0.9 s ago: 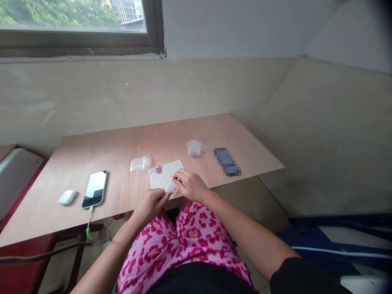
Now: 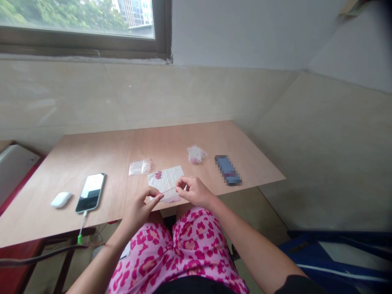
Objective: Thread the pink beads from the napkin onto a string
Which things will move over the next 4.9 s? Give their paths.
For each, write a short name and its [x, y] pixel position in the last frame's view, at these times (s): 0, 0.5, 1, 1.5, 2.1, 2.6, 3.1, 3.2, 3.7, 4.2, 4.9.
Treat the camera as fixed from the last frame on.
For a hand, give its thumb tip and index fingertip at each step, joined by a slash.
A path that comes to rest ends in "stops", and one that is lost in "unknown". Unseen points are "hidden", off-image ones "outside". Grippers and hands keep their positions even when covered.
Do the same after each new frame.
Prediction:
small clear zip bag: [170, 196] [173, 202] [195, 155] [195, 154] hidden hidden hidden hidden hidden hidden hidden
small clear zip bag: hidden hidden hidden [143, 165] [159, 196] [156, 198] [153, 197] [152, 197] [150, 196] [137, 189] [131, 188]
left hand: [162, 195]/[160, 198] [158, 193]/[160, 189] [141, 182]/[142, 176] [146, 172]/[144, 160] [161, 203]/[158, 187] [160, 203]/[159, 189] [164, 214]/[169, 208] [164, 216]/[169, 211] [152, 196]/[149, 194] [144, 188]/[141, 186] [142, 184]/[139, 184]
right hand: [178, 190]/[177, 191] [171, 188]/[171, 190] [200, 153]/[205, 146] [186, 181]/[184, 177] [163, 202]/[161, 198] [160, 201]/[157, 204] [156, 238]/[156, 223] [158, 239]/[159, 226] [168, 195]/[163, 185] [159, 178]/[160, 177] [159, 175]/[158, 176]

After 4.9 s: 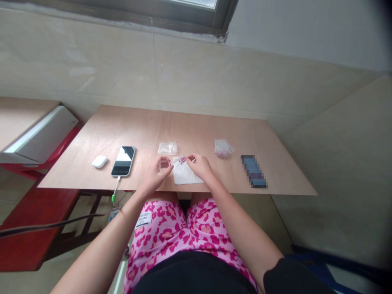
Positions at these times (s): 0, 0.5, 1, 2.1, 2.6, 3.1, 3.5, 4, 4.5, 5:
left hand: [174, 165]/[171, 164] [172, 164]/[170, 162] [176, 167]/[175, 164] [171, 164]/[170, 162] [170, 163]/[169, 162] [170, 163]/[169, 162] [173, 165]/[174, 162] [167, 159]/[168, 155] [169, 160]/[168, 157] [171, 164]/[170, 158]
right hand: [187, 160]/[185, 161] [183, 163]/[182, 164] [182, 155]/[181, 158] [187, 154]/[187, 155] [183, 155]/[185, 158] [186, 151]/[187, 155] [170, 162]/[168, 161] [185, 154]/[185, 155] [175, 146]/[174, 148] [182, 151]/[181, 153]

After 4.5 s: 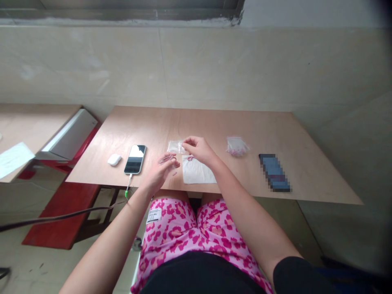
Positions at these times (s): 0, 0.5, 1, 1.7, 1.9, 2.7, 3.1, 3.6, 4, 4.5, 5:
small clear zip bag: [170, 163] [170, 165] [172, 163] [174, 167] [171, 167] [171, 165] [173, 168] [171, 165] [172, 166] [174, 168] [176, 171]
left hand: [177, 159]/[176, 155] [178, 163]/[177, 157] [182, 166]/[181, 162] [186, 168]/[185, 161] [182, 163]/[183, 160] [179, 161]/[179, 157] [183, 166]/[184, 159] [177, 160]/[177, 156] [179, 160]/[178, 157] [182, 164]/[183, 158] [179, 162]/[180, 158]
right hand: [183, 144]/[182, 146] [190, 149]/[190, 152] [198, 155]/[195, 155] [183, 155]/[181, 156] [197, 155]/[195, 156] [190, 148]/[188, 150] [183, 152]/[180, 153] [197, 155]/[193, 154] [192, 150]/[191, 152] [183, 154]/[179, 153] [191, 175]/[185, 174]

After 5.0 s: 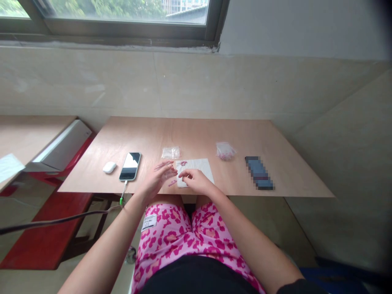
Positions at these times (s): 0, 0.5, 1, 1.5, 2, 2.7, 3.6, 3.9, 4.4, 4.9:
small clear zip bag: [170, 175] [171, 176] [176, 174] [183, 181] [192, 185] [191, 190] [190, 194] [191, 194] [192, 193] [194, 183]
left hand: [172, 166]/[174, 163] [173, 166]/[174, 164] [180, 171]/[182, 168] [184, 174]/[184, 175] [190, 181]/[190, 183] [188, 185]/[190, 188] [189, 187]/[184, 194] [190, 186]/[181, 194] stops
right hand: [184, 179]/[178, 178] [177, 187]/[171, 186] [177, 173]/[173, 171] [186, 175]/[185, 176] [193, 179]/[192, 183] [192, 186]/[192, 188] [193, 186]/[192, 187] [194, 184]/[193, 186] [195, 182]/[194, 185] [200, 177]/[197, 179]

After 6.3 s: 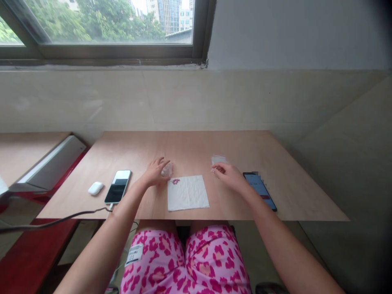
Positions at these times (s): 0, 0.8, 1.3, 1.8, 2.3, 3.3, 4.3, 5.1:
small clear zip bag: [167, 170] [167, 198] [167, 207] [161, 198] [157, 194] [155, 192] [151, 189] [149, 188]
left hand: [169, 178]/[170, 162] [174, 202]/[175, 188] [170, 208]/[173, 199] [163, 197]/[165, 195] [161, 193]/[163, 189] [161, 192]/[163, 188] [160, 189]/[163, 183] [156, 186]/[158, 181]
right hand: [215, 170]/[212, 169] [172, 199]/[170, 202] [167, 216]/[162, 207] [176, 189]/[172, 188] [177, 179]/[177, 180] [170, 176]/[170, 179] [159, 177]/[158, 179] [178, 182]/[174, 179]

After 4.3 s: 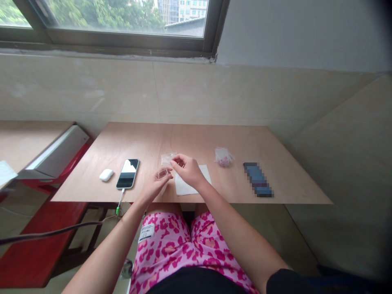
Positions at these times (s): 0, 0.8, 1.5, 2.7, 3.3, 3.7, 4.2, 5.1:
small clear zip bag: [164, 175] [161, 174] [163, 176] [189, 199] stops
left hand: [172, 175]/[174, 170] [168, 172]/[169, 168] [172, 175]/[173, 172] [192, 195]/[194, 194] [191, 194]/[192, 196] [189, 194]/[191, 195] [190, 193]/[190, 195] [193, 194]/[178, 202]
right hand: [172, 163]/[170, 165] [184, 171]/[180, 168] [181, 162]/[180, 163] [195, 193]/[193, 196] [194, 195]/[195, 200] [194, 195]/[194, 198] [195, 194]/[194, 198] [195, 191]/[195, 196]

